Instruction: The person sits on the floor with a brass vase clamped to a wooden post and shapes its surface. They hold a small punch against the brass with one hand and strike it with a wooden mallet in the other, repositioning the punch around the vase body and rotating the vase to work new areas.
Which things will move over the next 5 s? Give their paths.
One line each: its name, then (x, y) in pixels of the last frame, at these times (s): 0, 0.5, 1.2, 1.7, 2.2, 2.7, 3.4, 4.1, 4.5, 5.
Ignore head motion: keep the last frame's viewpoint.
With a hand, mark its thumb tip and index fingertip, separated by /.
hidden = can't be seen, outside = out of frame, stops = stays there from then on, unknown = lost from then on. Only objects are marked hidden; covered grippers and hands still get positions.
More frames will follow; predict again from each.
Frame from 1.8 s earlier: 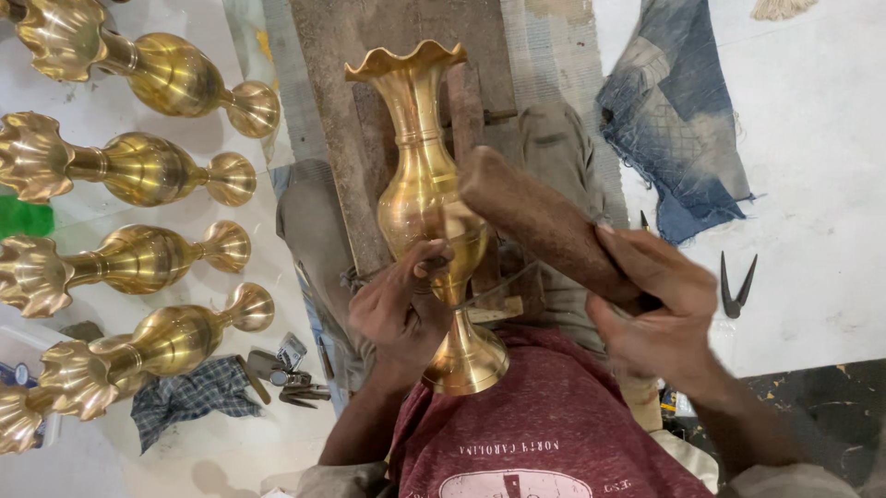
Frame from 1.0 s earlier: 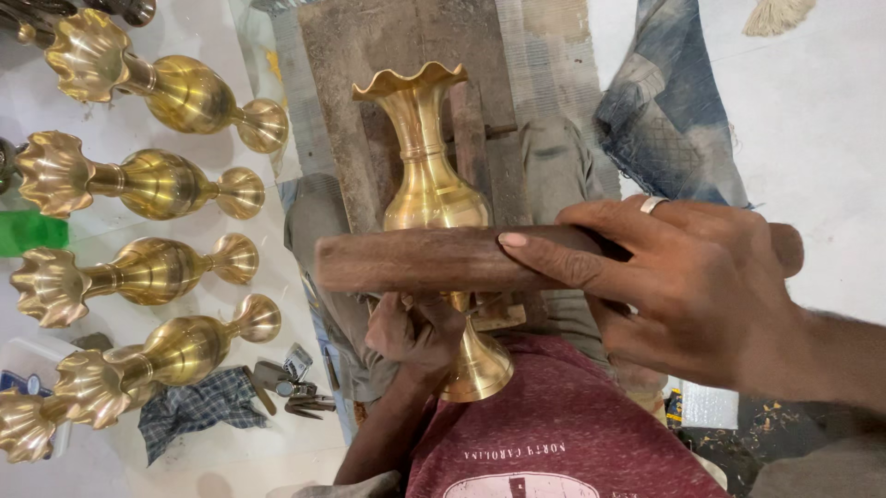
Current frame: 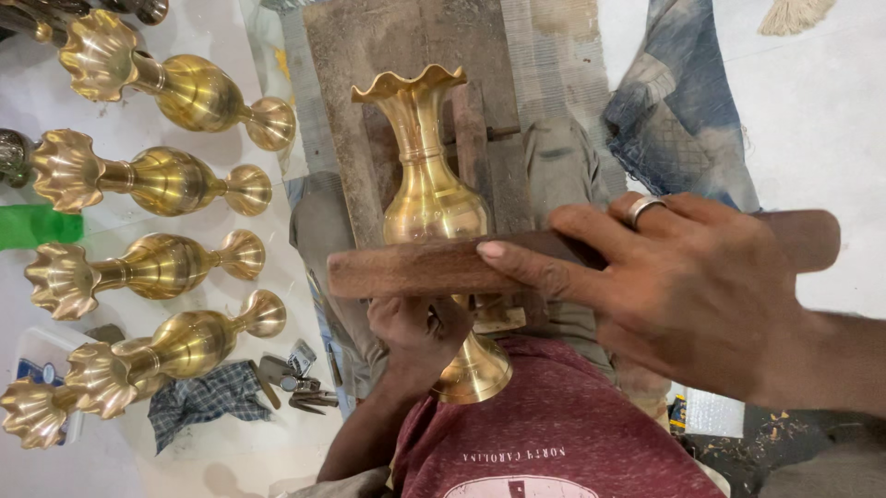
wooden mallet stick: (574, 259) (551, 247) (640, 312) (494, 422) (511, 407) (583, 312) (613, 244) (464, 214) (450, 225) (490, 248)
small metal punch: hidden hidden (521, 281) (367, 233) (420, 263) (461, 296) (417, 269) (375, 273) hidden hidden
left hand: (451, 288)/(447, 271) (465, 294)/(485, 251) (499, 264)/(523, 260) (383, 250)/(369, 211) (392, 265)/(421, 232) (435, 285)/(470, 281) (401, 279)/(407, 250) (382, 277)/(359, 251) (386, 294)/(377, 279) (405, 278)/(412, 262)
right hand: (574, 282)/(500, 251) (620, 289)/(613, 221) (580, 350)/(614, 305) (508, 396)/(486, 368) (527, 404)/(519, 364) (571, 360)/(603, 317) (597, 308)/(595, 228) (513, 245)/(411, 196) (476, 274)/(351, 252) (539, 264)/(450, 226)

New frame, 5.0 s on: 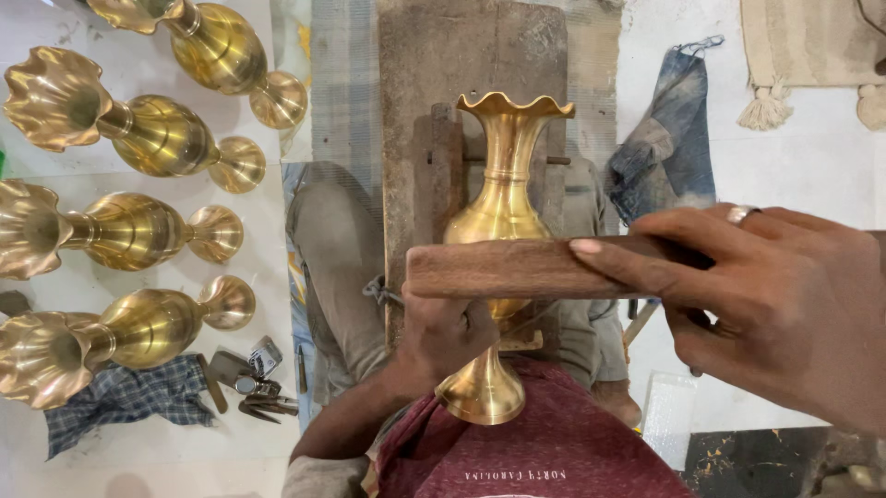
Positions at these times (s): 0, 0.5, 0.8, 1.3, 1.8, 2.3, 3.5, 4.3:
wooden mallet stick: (623, 267) (618, 299) (615, 303) (635, 318) (609, 317) (626, 334) (670, 226) (632, 200)
small metal punch: hidden hidden hidden (523, 268) (566, 292) (554, 287) hidden (469, 264)
left hand: (477, 284)/(494, 269) (491, 304)/(521, 277) (516, 296)/(547, 269) (523, 293)/(538, 248) (523, 282)/(583, 279) (519, 277)/(567, 279) (468, 270)/(485, 255) (463, 272)/(451, 244)
right hand: (659, 289)/(600, 240) (660, 329)/(668, 267) (655, 350)/(687, 298) (618, 370)/(654, 311) (589, 370)/(625, 316) (639, 363)/(682, 337) (678, 250)/(580, 196) (631, 244)/(517, 187)

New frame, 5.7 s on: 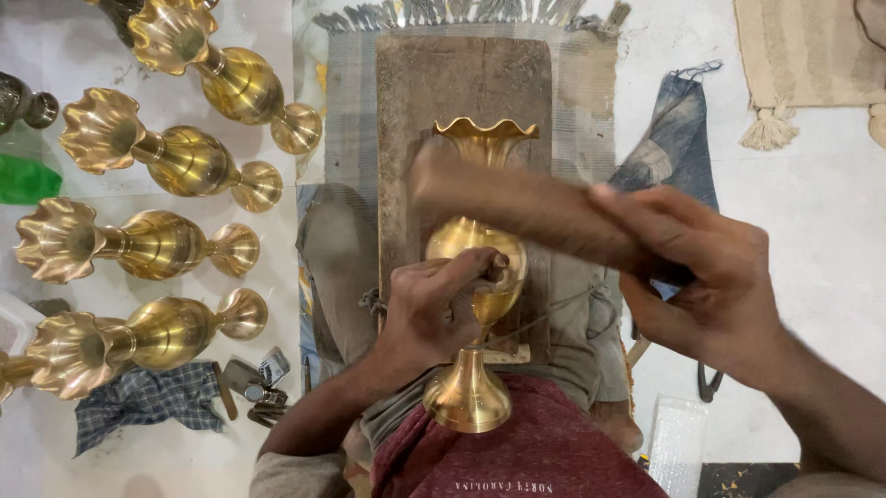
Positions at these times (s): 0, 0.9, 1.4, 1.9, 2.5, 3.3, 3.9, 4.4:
wooden mallet stick: (568, 219) (627, 262) (585, 319) (643, 378) (665, 325) (606, 218) (598, 192) (537, 197)
small metal punch: (494, 267) (519, 283) (527, 283) (523, 311) (508, 279) (465, 274) (433, 270) (436, 268)
left hand: (472, 305)/(493, 256) (491, 312)/(503, 278) (493, 267)/(543, 271) (504, 293)/(537, 303) (483, 275)/(522, 272) (426, 271)/(432, 248) (438, 274)/(421, 248) (428, 281)/(419, 261)
right hand: (634, 271)/(595, 193) (639, 325)/(620, 262) (554, 368)/(587, 323) (582, 389)/(605, 376) (630, 342)/(646, 309) (636, 258)/(521, 195) (611, 231)/(504, 183) (588, 225)/(437, 170)

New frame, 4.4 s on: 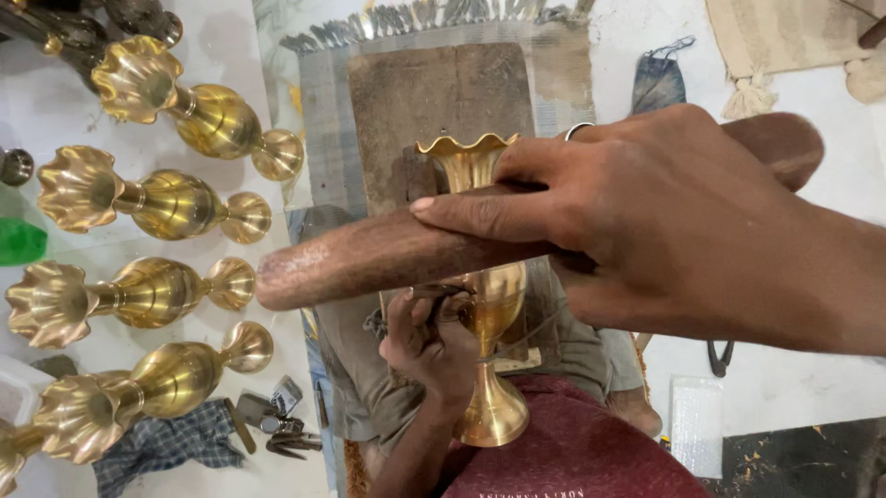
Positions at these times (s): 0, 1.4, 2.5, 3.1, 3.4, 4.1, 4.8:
wooden mallet stick: (533, 221) (601, 271) (618, 376) (661, 417) (594, 372) (660, 399) (619, 325)
small metal punch: (438, 290) (491, 259) (541, 315) (537, 336) (532, 340) (532, 328) (511, 280)
left hand: (431, 304)/(419, 286) (469, 285)/(489, 240) (510, 288)/(562, 311) (527, 309)/(553, 329) (520, 318)/(540, 330) (513, 301)/(538, 321) (482, 283)/(526, 268)
right hand: (588, 243)/(428, 206) (578, 310)/(588, 276) (580, 398)/(605, 380) (587, 368)/(603, 364) (579, 348)/(590, 344) (580, 339)/(588, 350) (607, 350)/(618, 338)

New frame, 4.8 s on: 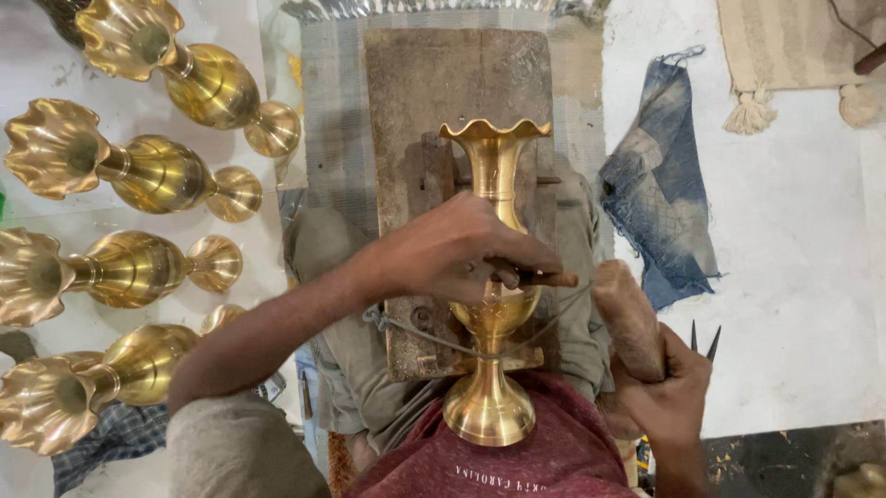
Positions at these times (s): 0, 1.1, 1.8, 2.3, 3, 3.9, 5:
wooden mallet stick: (630, 328) (579, 211) (521, 468) (610, 319) (646, 324) (713, 324) (720, 325)
small metal punch: (543, 278) (419, 251) (477, 303) (473, 318) hidden hidden (547, 308)
left hand: (510, 280)/(561, 267) (428, 250)/(420, 232) (485, 312)/(463, 282) (492, 320)/(476, 295) (480, 326)/(476, 310) (494, 319)/(487, 307) (514, 320)/(551, 292)
right hand: (616, 353)/(629, 341) (635, 263)/(577, 182) (535, 439)/(527, 413) (604, 365)/(610, 300) (642, 366)/(539, 325) (622, 350)/(540, 308) (701, 356)/(752, 302)

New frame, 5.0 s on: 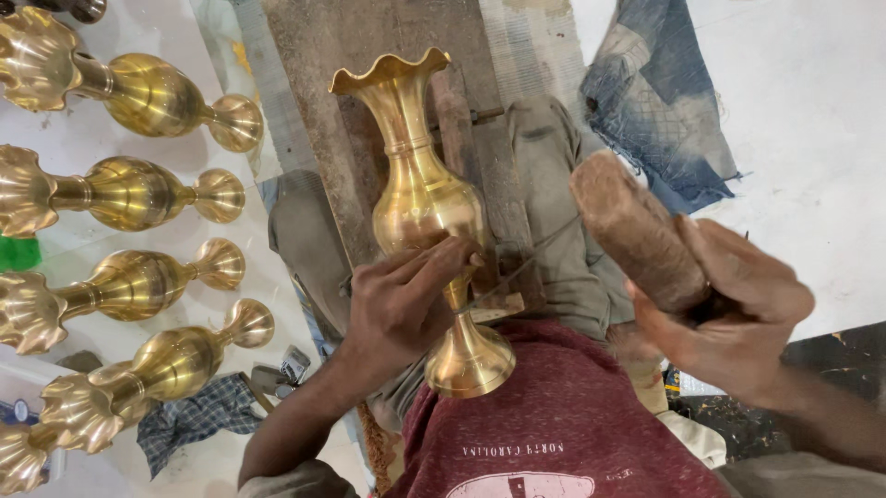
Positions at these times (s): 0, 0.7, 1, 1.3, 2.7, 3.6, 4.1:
wooden mallet stick: (651, 246) (573, 309) (588, 266) (542, 244) (615, 263) (622, 262) (601, 276)
small metal punch: (468, 260) (503, 280) (439, 259) (428, 276) hidden hidden (490, 254)
left hand: (439, 278)/(464, 243) (483, 272)/(499, 282) (415, 258)/(438, 230) (420, 284)/(425, 250) (458, 276)/(445, 264) (463, 279)/(494, 236) (454, 269)/(493, 232)
right hand: (640, 283)/(675, 214) (570, 348)/(598, 300) (583, 312)/(610, 258) (598, 283)/(584, 226) (574, 258)/(495, 255) (650, 292)/(649, 243) (599, 326)/(622, 268)

